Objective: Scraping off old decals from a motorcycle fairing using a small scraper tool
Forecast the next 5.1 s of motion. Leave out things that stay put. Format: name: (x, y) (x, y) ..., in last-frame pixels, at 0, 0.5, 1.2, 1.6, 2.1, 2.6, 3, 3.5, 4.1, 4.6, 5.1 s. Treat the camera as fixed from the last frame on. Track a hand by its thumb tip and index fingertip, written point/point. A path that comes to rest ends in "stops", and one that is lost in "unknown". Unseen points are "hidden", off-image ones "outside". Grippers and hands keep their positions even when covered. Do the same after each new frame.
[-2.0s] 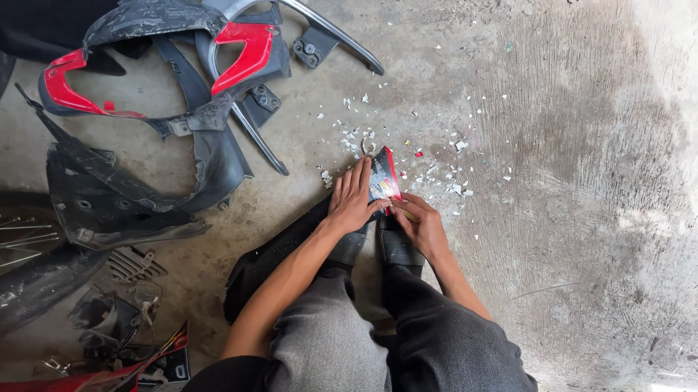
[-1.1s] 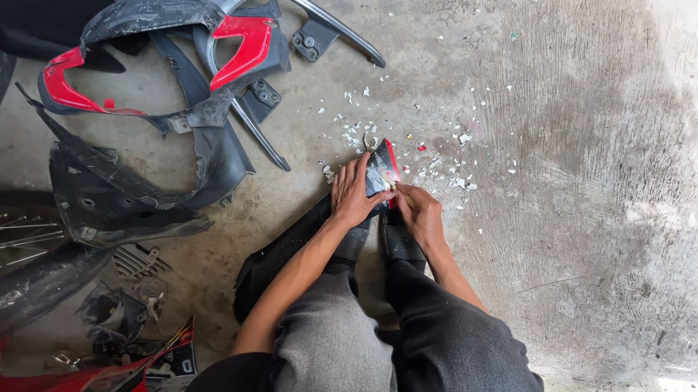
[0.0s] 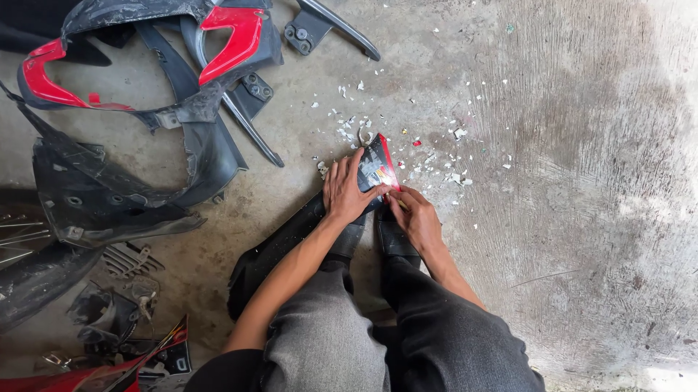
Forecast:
small yellow-handled scraper knife: (393, 197) (396, 197) (395, 198) (393, 198) (392, 193) (394, 197) (393, 197) (391, 197) (393, 198) (392, 198) (412, 180)
right hand: (390, 201)/(389, 196) (391, 197)/(390, 194) (389, 199)/(387, 196) (387, 197)/(388, 196) (388, 194)/(388, 192) (387, 198)/(385, 195) (384, 197)/(383, 194) (383, 196)/(382, 193) (384, 196)/(384, 193) (384, 195)/(384, 193) (419, 187)/(413, 188)

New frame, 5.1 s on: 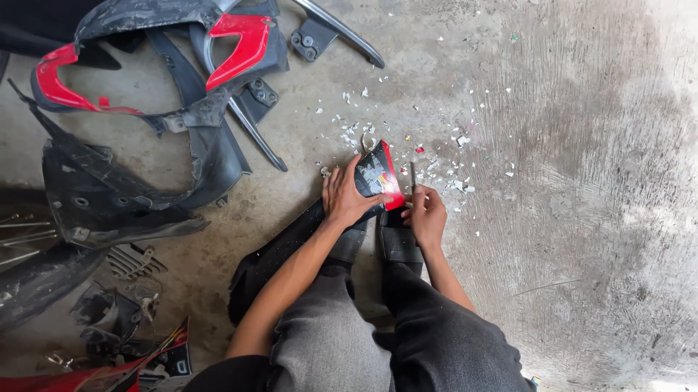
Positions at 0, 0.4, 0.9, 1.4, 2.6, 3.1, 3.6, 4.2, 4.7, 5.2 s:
small yellow-handled scraper knife: (413, 183) (396, 203) (408, 182) (403, 190) (401, 200) (401, 210) (400, 208) stops
left hand: (391, 200)/(359, 157) (387, 195)/(359, 159) (388, 192)/(360, 161) (377, 223)/(363, 154) (392, 218)/(367, 160) (395, 212)/(366, 159) (394, 204)/(369, 159) (395, 201)/(368, 158) stops
right hand: (420, 189)/(414, 191) (387, 203)/(388, 200) (414, 189)/(406, 191) (402, 200)/(408, 194) (402, 208)/(407, 201) (397, 214)/(396, 211) stops

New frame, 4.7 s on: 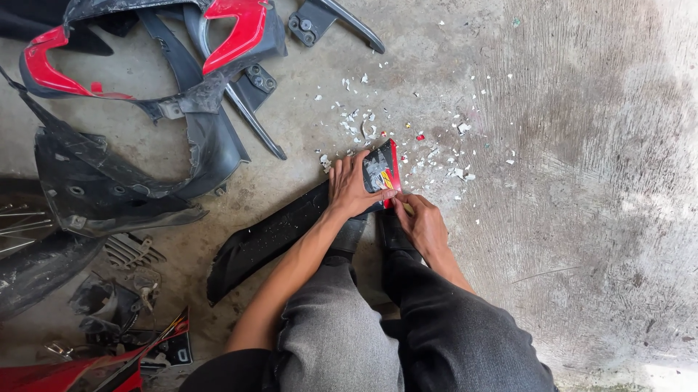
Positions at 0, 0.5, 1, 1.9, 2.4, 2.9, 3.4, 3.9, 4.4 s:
left hand: (396, 193)/(367, 151) (397, 192)/(368, 152) (397, 209)/(369, 153) (393, 195)/(367, 155) stops
right hand: (395, 204)/(396, 203) (395, 202)/(395, 202) (407, 195)/(410, 192) (401, 205)/(400, 204) (395, 205)/(396, 204) (393, 205)/(393, 203) (395, 202)/(395, 202) (399, 201)/(399, 201) (403, 197)/(405, 195)

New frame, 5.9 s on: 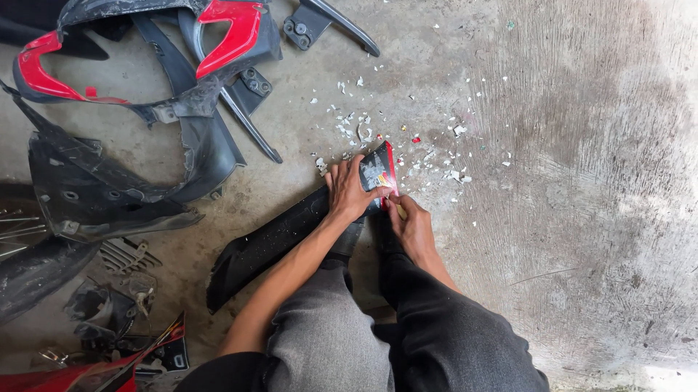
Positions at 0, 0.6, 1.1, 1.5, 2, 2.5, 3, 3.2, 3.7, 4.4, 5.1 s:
small yellow-handled scraper knife: (396, 205) (400, 201) (399, 200) (405, 195) (396, 202) (395, 203) (394, 203) (394, 202) (394, 205) (395, 206) (389, 191)
right hand: (387, 205)/(389, 207) (392, 202)/(394, 200) (393, 203)/(394, 202) (412, 182)/(408, 183) (390, 206)/(389, 202) (386, 200)/(387, 200) (383, 204)/(383, 199) (384, 203)/(386, 201) (384, 202)/(386, 203) (384, 203)/(386, 203) (392, 201)/(391, 202)

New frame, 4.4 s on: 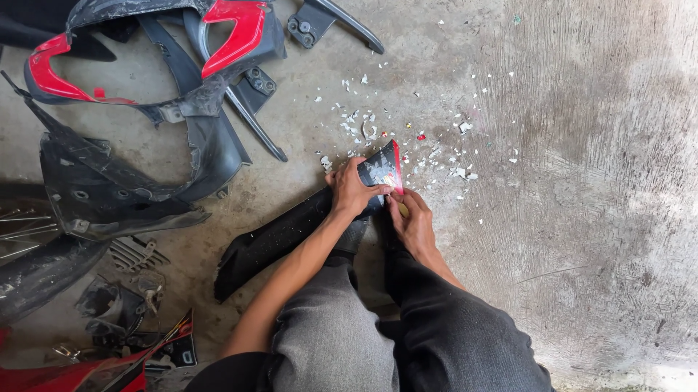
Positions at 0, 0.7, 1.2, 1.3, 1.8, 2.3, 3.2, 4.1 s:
small yellow-handled scraper knife: (399, 204) (394, 189) (400, 200) (401, 200) (401, 201) (396, 189) (417, 191) (398, 210)
left hand: (394, 190)/(367, 160) (395, 194)/(367, 161) (393, 196)/(366, 161) (391, 195)/(366, 161) (394, 192)/(365, 161) (394, 188)/(365, 161) (398, 192)/(361, 143) (385, 214)/(352, 149)
right hand: (389, 201)/(390, 201) (396, 199)/(395, 200) (396, 204)/(395, 201) (396, 205)/(394, 201) (392, 202)/(393, 202) (396, 193)/(396, 191) (394, 199)/(404, 196) (396, 214)/(402, 201)

